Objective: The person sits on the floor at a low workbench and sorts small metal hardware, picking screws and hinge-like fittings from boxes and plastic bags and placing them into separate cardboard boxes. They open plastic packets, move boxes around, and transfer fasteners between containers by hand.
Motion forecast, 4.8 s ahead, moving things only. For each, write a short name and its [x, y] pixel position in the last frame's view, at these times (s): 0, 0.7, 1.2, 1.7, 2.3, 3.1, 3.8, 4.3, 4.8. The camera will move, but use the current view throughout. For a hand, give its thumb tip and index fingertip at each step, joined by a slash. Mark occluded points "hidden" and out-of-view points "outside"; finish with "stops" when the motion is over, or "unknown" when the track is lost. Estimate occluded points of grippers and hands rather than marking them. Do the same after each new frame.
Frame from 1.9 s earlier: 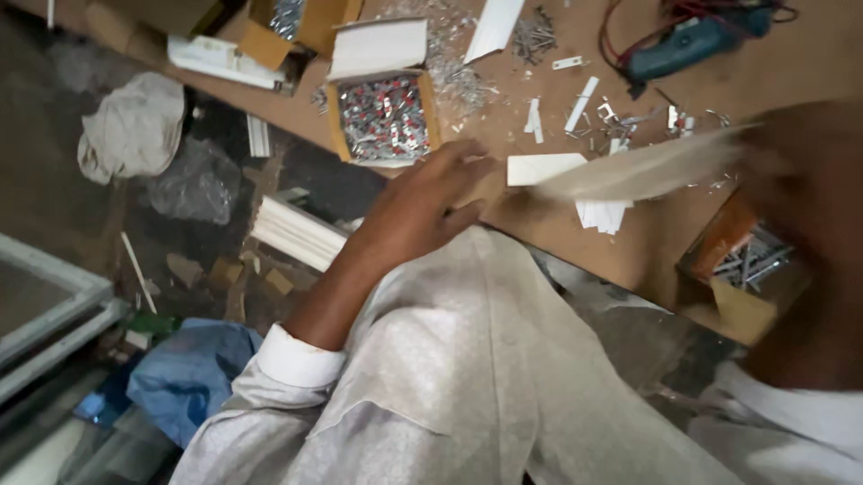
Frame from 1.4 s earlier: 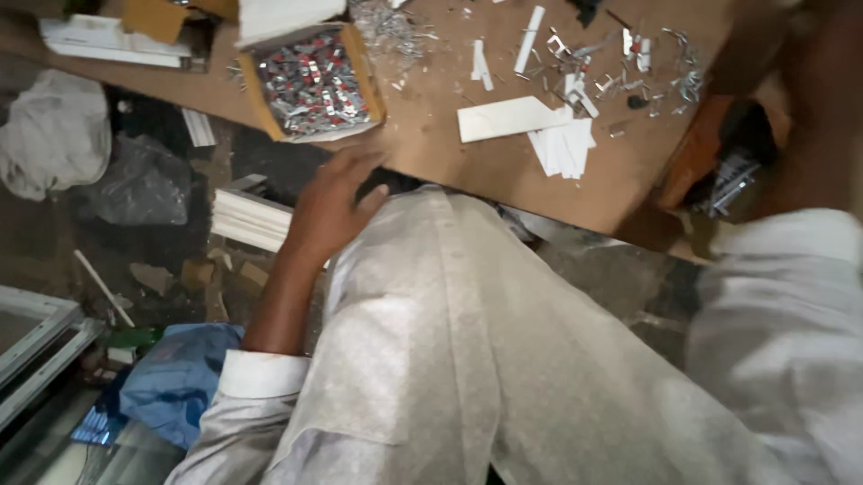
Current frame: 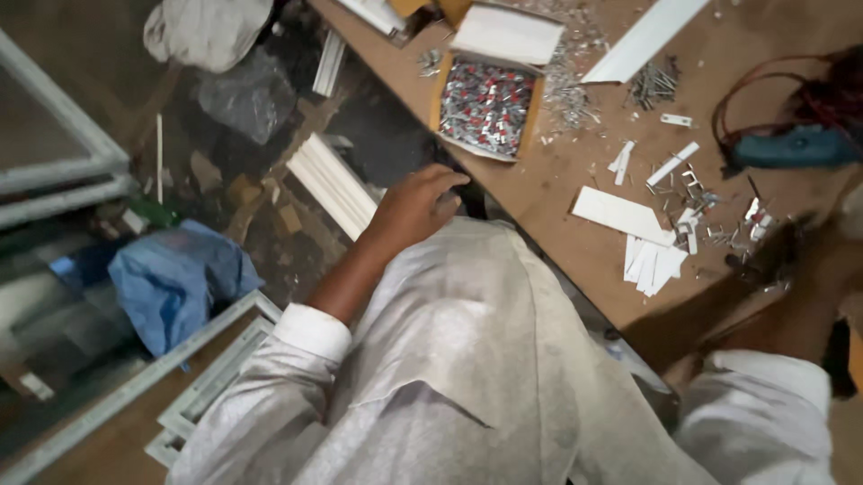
flat translucent plastic bag: [852, 210] hidden hidden [729, 141] [647, 182] [570, 157] [495, 133] [486, 54] outside
left hand: [457, 205]/[466, 179] [403, 210]/[402, 201] [348, 168]/[340, 149] outside outside outside outside outside outside

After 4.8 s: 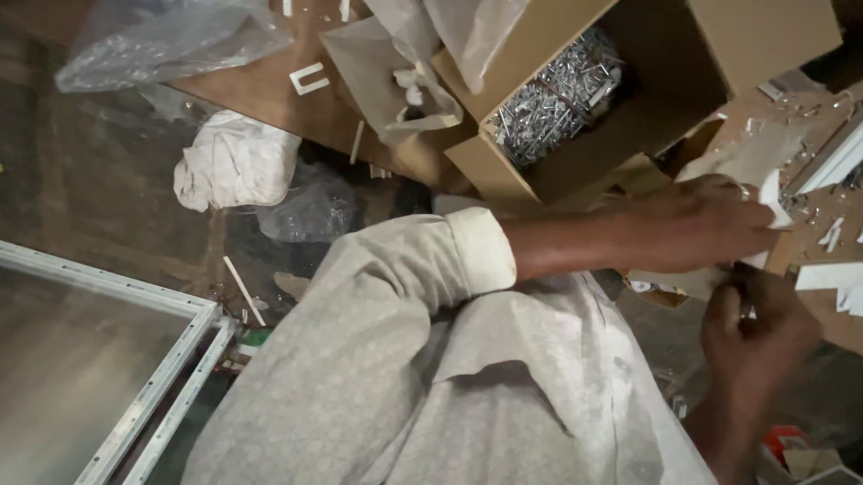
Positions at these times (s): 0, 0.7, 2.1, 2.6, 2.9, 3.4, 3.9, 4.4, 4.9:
flat translucent plastic bag: [721, 189] [716, 198] [742, 254] [766, 269] [835, 211] [753, 139] stops
large translucent plastic bag: [472, 30] [472, 30] hidden hidden outside stops
clear bag of shiny metal fittings: [175, 40] [175, 40] [175, 40] [175, 40] [175, 40] [175, 40] outside [220, 2] [184, 19]
left hand: [738, 246]/[764, 241] [717, 270]/[735, 256] unknown
right hand: [732, 294]/[731, 272] [761, 293]/[799, 245] [784, 320]/[807, 275] [825, 335]/[860, 312] [844, 287]/outside [737, 226]/[745, 203] [768, 236]/[769, 215] [782, 214]/[786, 196] [754, 239]/[753, 221]

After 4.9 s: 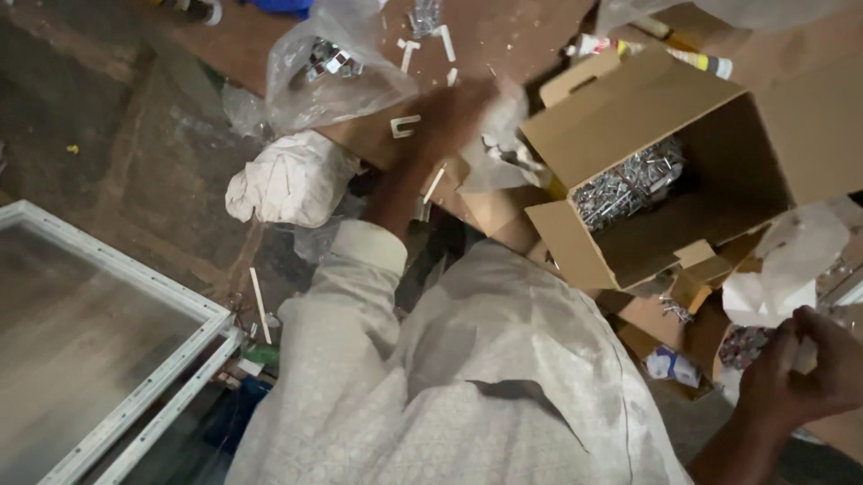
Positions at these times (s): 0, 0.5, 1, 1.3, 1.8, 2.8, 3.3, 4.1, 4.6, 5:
narrow clear screw packet: [426, 16] [522, 100] [657, 216] [767, 311] outside outside [818, 444] [727, 424] [721, 418] [714, 405]
handful of small screws: hidden hidden hidden hidden hidden [764, 394] [728, 386] [672, 374] [672, 376] [663, 361]
right hand: [797, 343]/[797, 326] [790, 365]/[792, 352] [771, 344]/[775, 337] outside outside outside outside/[859, 459] [763, 452]/[756, 446] [757, 439]/[757, 427] [747, 422]/[757, 419]

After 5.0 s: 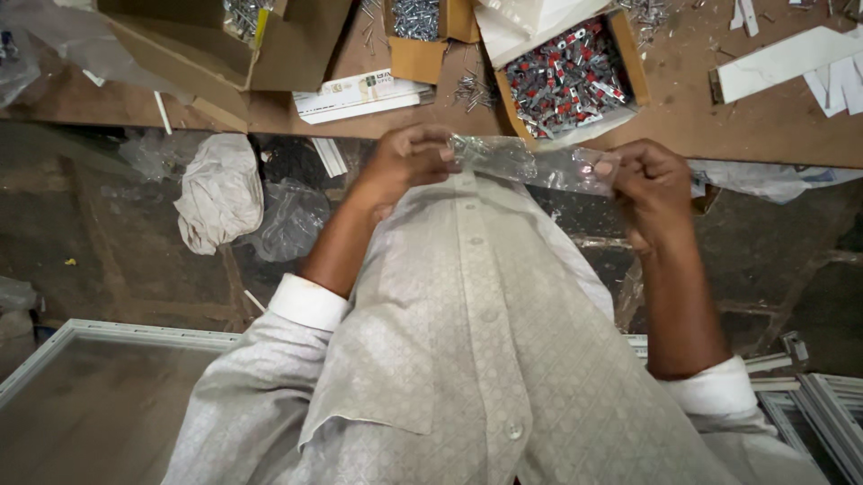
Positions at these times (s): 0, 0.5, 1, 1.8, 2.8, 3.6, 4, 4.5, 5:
narrow clear screw packet: [531, 163] [527, 145] [560, 96] [626, 20] hidden hidden hidden [277, 75] [293, 126]
handful of small screws: [472, 150] [473, 132] [518, 107] [591, 65] [583, 72] [581, 78] [606, 102] [667, 55] outside
left hand: [448, 152]/[454, 135] [450, 128]/[452, 123] [560, 110]/[553, 95] outside [513, 88]/[524, 53] outside unknown
right hand: [601, 165]/[610, 156] [600, 147]/[603, 140] [597, 89]/[580, 73] [618, 41]/[593, 21] [621, 42]/[572, 21] [619, 48]/[578, 38] [649, 83]/[612, 59] [679, 16]/[667, 23] [701, 1]/outside

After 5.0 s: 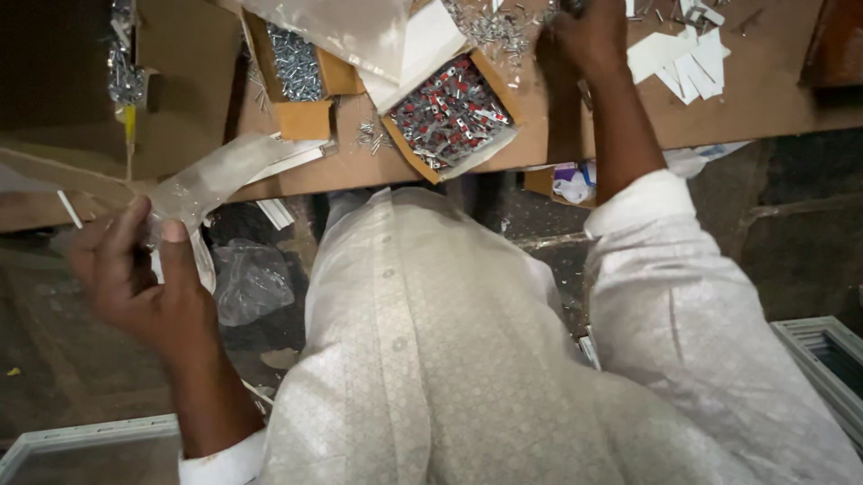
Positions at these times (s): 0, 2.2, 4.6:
narrow clear screw packet: [213, 182] hidden outside
small bag of white plastic parts: hidden [11, 151] outside
left hand: [176, 226]/[146, 208] [146, 204]/[134, 191] outside

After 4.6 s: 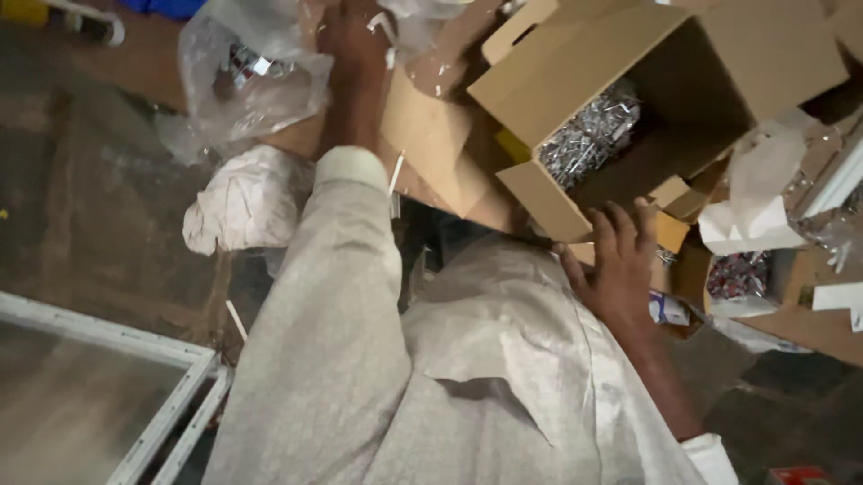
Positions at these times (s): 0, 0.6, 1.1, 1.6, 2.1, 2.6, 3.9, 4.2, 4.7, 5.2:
small bag of white plastic parts: [418, 19] outside stops
crumpled clear packet of white pieces: hidden hidden hidden hidden [682, 107] [653, 199] [612, 184] [531, 137] [599, 136] [705, 109]
left hand: [380, 1]/outside [354, 39]/[364, 46] unknown
right hand: [561, 249]/[593, 211] [562, 248]/[593, 212] [564, 248]/[595, 210] [569, 245]/[603, 204] [696, 166]/[728, 131] [668, 192]/[663, 153] [655, 239]/[627, 189] [699, 258]/[632, 236] [670, 255]/[672, 233] [645, 255]/[648, 240]

